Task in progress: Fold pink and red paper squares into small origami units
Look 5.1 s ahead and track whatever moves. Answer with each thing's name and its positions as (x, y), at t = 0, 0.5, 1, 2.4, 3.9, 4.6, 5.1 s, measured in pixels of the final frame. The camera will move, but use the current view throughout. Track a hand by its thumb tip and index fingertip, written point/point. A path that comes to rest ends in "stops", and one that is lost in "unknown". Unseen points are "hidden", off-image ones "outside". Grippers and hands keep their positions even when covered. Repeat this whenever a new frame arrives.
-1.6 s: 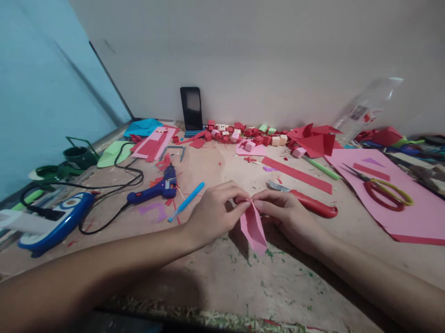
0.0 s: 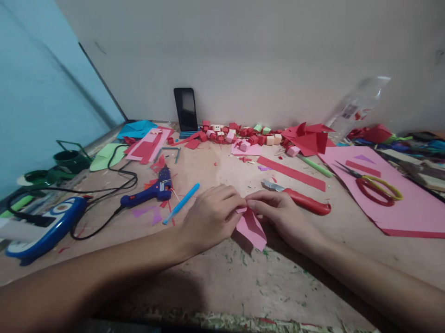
creased pink paper strip: (251, 228) (251, 227) (244, 227) (249, 221) (260, 222) (257, 226) (250, 227)
left hand: (242, 208)/(245, 212) (241, 204)/(247, 207) (239, 203)/(242, 208) (248, 200)/(248, 204) (245, 206)/(250, 204) (248, 209)/(250, 208) (247, 210)/(249, 209)
right hand: (245, 204)/(242, 209) (245, 204)/(239, 207) (246, 206)/(244, 207) (247, 201)/(246, 196) (249, 203)/(248, 204) (252, 206)/(252, 208) (251, 208)/(251, 211)

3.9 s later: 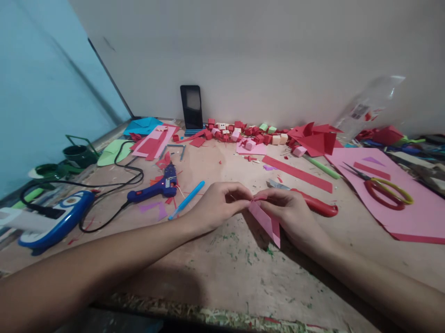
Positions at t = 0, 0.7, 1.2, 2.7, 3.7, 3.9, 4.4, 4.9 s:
creased pink paper strip: (266, 221) (262, 225) (255, 226) (246, 215) (251, 223) (255, 222) (250, 225) (258, 222)
left hand: (251, 204)/(255, 203) (254, 208)/(256, 207) (252, 208)/(254, 208) (248, 198)/(249, 198) (247, 201)/(251, 204) (246, 201)/(248, 204) (245, 201)/(246, 207) (253, 204)/(253, 209)

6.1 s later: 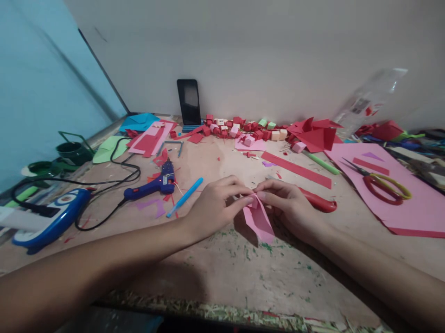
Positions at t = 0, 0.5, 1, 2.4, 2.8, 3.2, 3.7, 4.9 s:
creased pink paper strip: (258, 218) (253, 219) (263, 213) (269, 214) (267, 214) (268, 214) (268, 213) (261, 222)

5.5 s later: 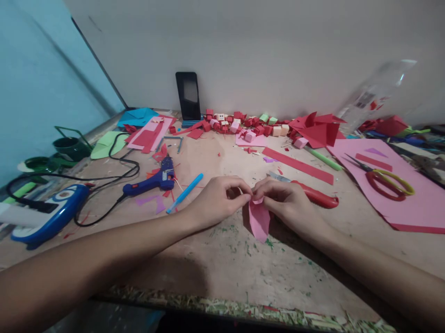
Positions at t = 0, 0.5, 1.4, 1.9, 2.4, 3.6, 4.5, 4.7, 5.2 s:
creased pink paper strip: (259, 218) (261, 220) (263, 221) (250, 218) (240, 211) (241, 215) (249, 195) (257, 183) (246, 184)
left hand: (249, 197)/(256, 202) (250, 200)/(256, 206) (251, 202)/(248, 208) (235, 198)/(237, 201) (228, 198)/(229, 202) (234, 196)/(234, 200) (245, 182)/(249, 184) (246, 191)/(253, 178) (254, 195)/(254, 183)
right hand: (257, 197)/(256, 204) (260, 200)/(254, 208) (262, 203)/(256, 206) (257, 205)/(249, 212) (250, 206)/(245, 203) (252, 200)/(243, 202) (248, 192)/(249, 202) (250, 189)/(254, 199) (243, 186)/(247, 199)

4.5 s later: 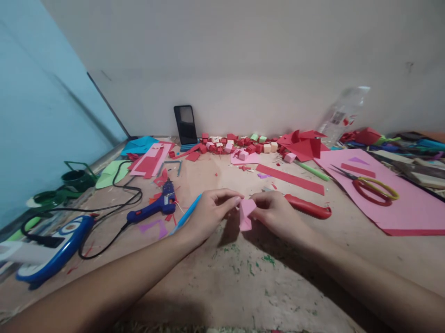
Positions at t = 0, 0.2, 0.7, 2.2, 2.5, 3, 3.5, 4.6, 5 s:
creased pink paper strip: (246, 213) (253, 200) (243, 202) (241, 196) (239, 196) (238, 199) (240, 198) (241, 204) (236, 200)
left hand: (241, 201)/(246, 202) (243, 209)/(249, 196) (251, 213)/(250, 201) (239, 196)/(234, 199) (240, 198)/(236, 199) (240, 198)/(237, 201) (241, 203)/(234, 204) (248, 201)/(247, 202) (239, 196)/(238, 200)
right hand: (245, 210)/(247, 220) (247, 207)/(252, 216) (240, 204)/(245, 217) (242, 201)/(250, 201) (241, 201)/(246, 200) (240, 202)/(242, 202) (242, 199)/(243, 199) (237, 205)/(243, 200) (238, 204)/(238, 199)

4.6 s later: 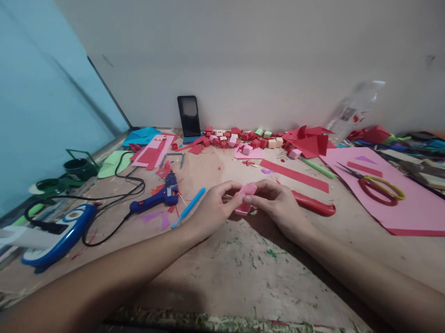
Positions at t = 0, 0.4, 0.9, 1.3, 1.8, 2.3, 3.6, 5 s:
left hand: (253, 195)/(252, 196) (244, 190)/(243, 193) (247, 196)/(249, 197) (246, 197)/(250, 198) (244, 198)/(247, 202) (244, 198)/(249, 198) (242, 199)/(236, 206) (243, 194)/(241, 195)

